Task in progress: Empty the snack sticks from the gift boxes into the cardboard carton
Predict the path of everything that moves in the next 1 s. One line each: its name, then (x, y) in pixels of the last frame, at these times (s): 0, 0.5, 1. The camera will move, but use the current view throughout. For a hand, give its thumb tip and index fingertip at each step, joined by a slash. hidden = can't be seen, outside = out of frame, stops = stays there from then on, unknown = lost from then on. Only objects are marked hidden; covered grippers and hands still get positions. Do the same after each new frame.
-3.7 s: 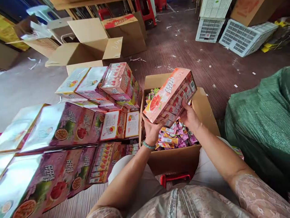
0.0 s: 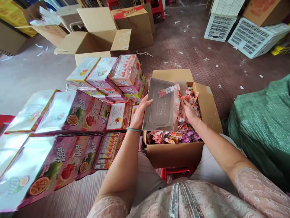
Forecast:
peach-pink pomegranate gift box: (160, 105) (174, 114) (147, 97)
left hand: (154, 102)/(154, 94) (165, 109)/(168, 106) (136, 98)/(139, 98)
right hand: (179, 99)/(178, 101) (192, 90)/(181, 92) (182, 100)/(181, 100)

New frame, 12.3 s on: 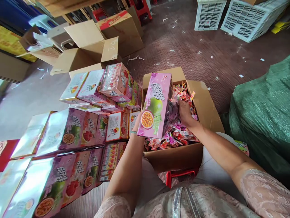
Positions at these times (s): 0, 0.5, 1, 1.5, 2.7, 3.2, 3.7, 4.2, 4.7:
purple passion fruit gift box: (158, 105) (157, 100) (159, 98) (152, 103) (173, 108) (169, 109) (164, 108) (128, 98) (144, 108)
right hand: (177, 94)/(174, 105) (177, 93)/(174, 104) (179, 92)/(176, 102) (167, 107)/(165, 104) (162, 128)/(160, 113) unknown

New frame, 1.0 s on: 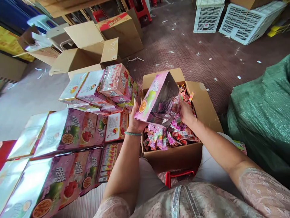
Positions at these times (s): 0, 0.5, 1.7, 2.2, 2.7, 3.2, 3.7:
purple passion fruit gift box: (159, 99) (152, 105) (172, 109) (168, 110) (163, 110) (129, 100) (144, 109)
left hand: (134, 99)/(149, 99) (146, 109)/(144, 101) (163, 116)/(162, 104) (162, 114)/(159, 104) (153, 112)/(150, 103) (119, 107)/(123, 104) (134, 113)/(136, 104)
right hand: (178, 93)/(176, 103) (167, 108)/(165, 105) (162, 129)/(159, 114) unknown

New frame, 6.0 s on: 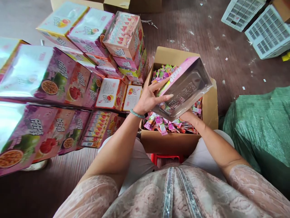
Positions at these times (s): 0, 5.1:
left hand: (173, 97)/(170, 80) (100, 121)/(103, 120)
right hand: (174, 107)/(173, 104) (228, 153)/(237, 139)

